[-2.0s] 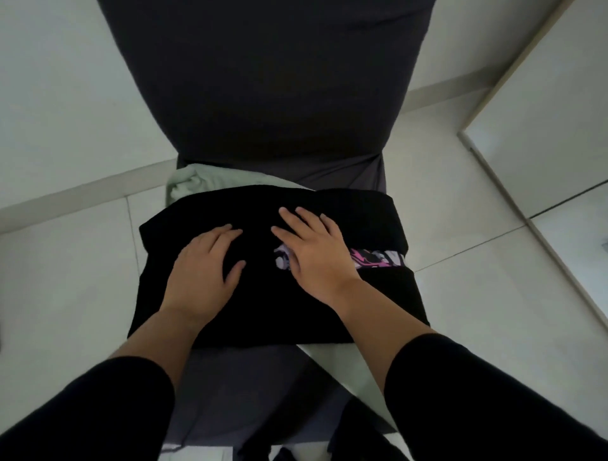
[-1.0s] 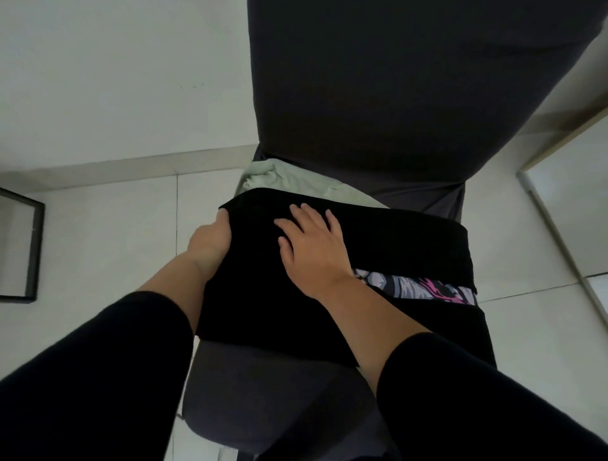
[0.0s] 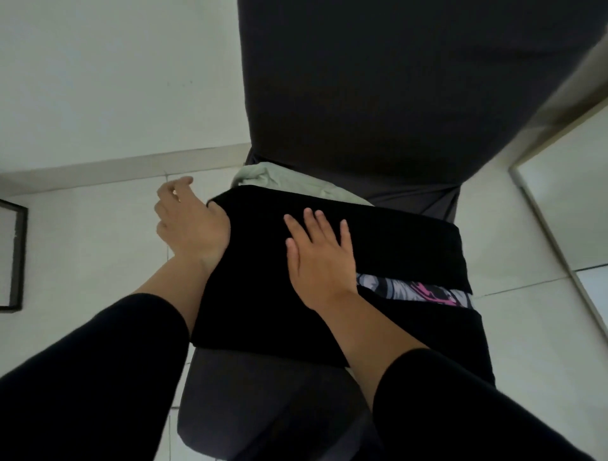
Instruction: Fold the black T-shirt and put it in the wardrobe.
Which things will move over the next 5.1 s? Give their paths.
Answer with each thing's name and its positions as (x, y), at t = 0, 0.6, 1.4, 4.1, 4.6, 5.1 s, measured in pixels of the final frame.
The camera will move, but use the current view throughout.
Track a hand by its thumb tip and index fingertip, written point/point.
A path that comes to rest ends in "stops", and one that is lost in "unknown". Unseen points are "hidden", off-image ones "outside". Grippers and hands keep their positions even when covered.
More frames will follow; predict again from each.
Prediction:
black printed T-shirt: (337, 285) (337, 285) (370, 267) (345, 280) (314, 275) (294, 271)
left hand: (208, 203)/(186, 179) (478, 321)/(480, 287) (465, 301)/(470, 275) (355, 176)/(389, 200) unknown
right hand: (290, 239)/(288, 212) (485, 353)/(467, 340) (497, 326)/(468, 325) unknown

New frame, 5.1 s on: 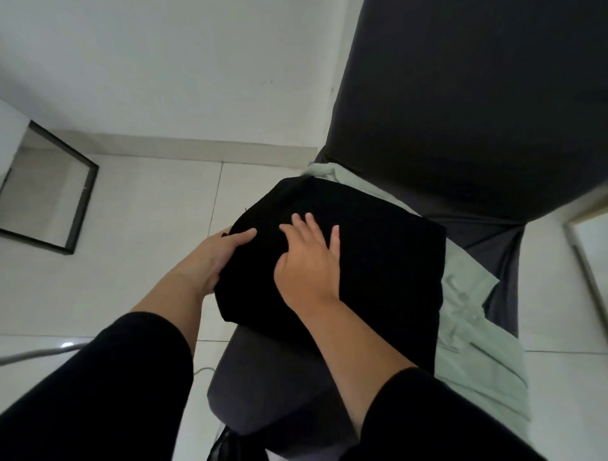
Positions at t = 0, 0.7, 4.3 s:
left hand: (258, 230)/(262, 234) (250, 214)/(234, 193) unknown
right hand: (289, 247)/(285, 215) (330, 242)/(332, 216) unknown

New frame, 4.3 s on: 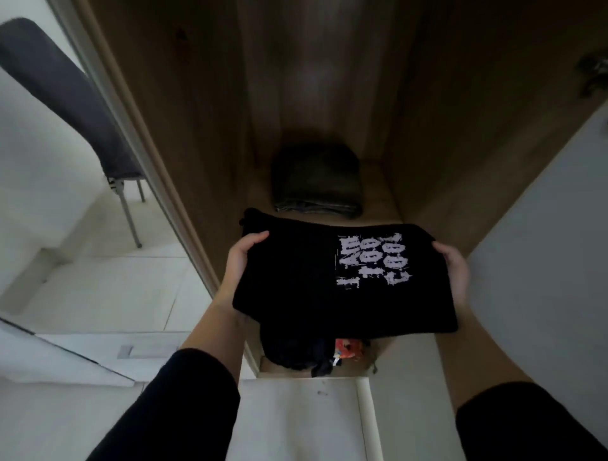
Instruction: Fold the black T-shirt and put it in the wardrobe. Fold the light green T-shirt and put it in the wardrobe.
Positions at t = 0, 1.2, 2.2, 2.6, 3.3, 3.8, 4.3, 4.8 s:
black printed T-shirt: (342, 276) (331, 256) (331, 256) hidden hidden hidden hidden hidden
left hand: (276, 234)/(290, 238) (294, 298)/(287, 269) outside unknown
right hand: (428, 238)/(412, 236) (362, 299)/(369, 275) outside unknown

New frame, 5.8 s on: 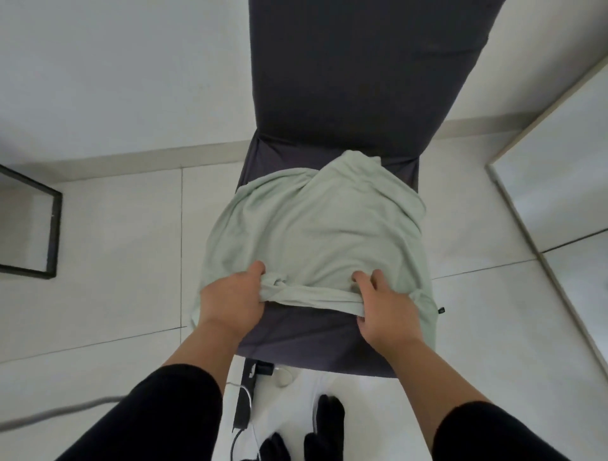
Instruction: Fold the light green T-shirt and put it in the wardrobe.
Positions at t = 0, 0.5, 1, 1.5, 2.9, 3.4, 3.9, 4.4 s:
light green T-shirt: (323, 233) (344, 211) (361, 72) outside (324, 225) (312, 209) (317, 212) (309, 218)
left hand: (259, 288)/(261, 270) (282, 241)/(284, 231) outside outside (212, 321)/(214, 305) (199, 189)/(194, 203) (185, 242)/(196, 249) (174, 279)/(188, 288)
right hand: (363, 308)/(358, 276) (459, 268)/(456, 258) (560, 11)/(543, 6) outside (295, 315)/(304, 294) (310, 196)/(306, 201) (323, 228)/(327, 233) (300, 264)/(302, 247)

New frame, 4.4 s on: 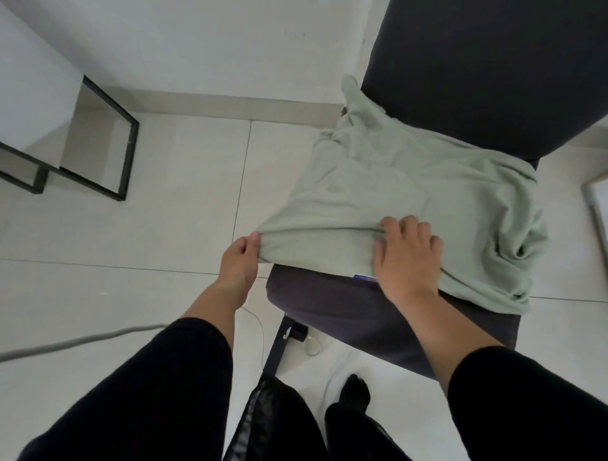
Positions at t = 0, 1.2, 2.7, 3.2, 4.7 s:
light green T-shirt: (404, 200) (400, 212) (446, 240) (464, 233) (440, 230)
left hand: (254, 231)/(263, 244) (249, 266)/(252, 253) (551, 358)/(508, 338) (529, 270)/(505, 265) (503, 286)/(488, 267)
right hand: (383, 246)/(387, 229) (382, 259)/(380, 259) (599, 388)/(587, 383) outside outside

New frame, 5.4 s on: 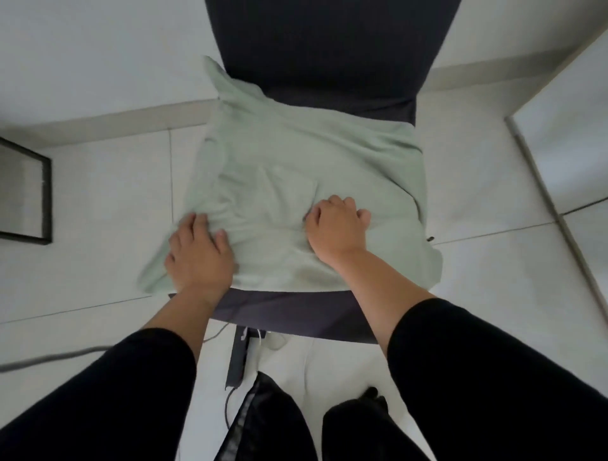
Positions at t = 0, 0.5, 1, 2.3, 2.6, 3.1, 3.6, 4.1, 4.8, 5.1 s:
light green T-shirt: (304, 200) (304, 190) (300, 189) (299, 194) (274, 195) (279, 192) (297, 197) (297, 205) (281, 201) (277, 198)
left hand: (219, 230)/(199, 213) (232, 143)/(233, 175) (213, 167)/(226, 148) (160, 256)/(172, 274) (127, 251)/(130, 263) (134, 265)/(138, 273) (188, 173)/(189, 168) (243, 153)/(223, 126) (175, 70)/(181, 82) (180, 93)/(182, 106)
right hand: (316, 205)/(315, 216) (296, 169)/(303, 182) (294, 161)/(298, 168) (234, 223)/(232, 209) (201, 182)/(201, 187) (192, 197)/(196, 184) (268, 155)/(267, 152) (258, 124)/(275, 98) (265, 66)/(265, 81) (275, 88)/(274, 108)

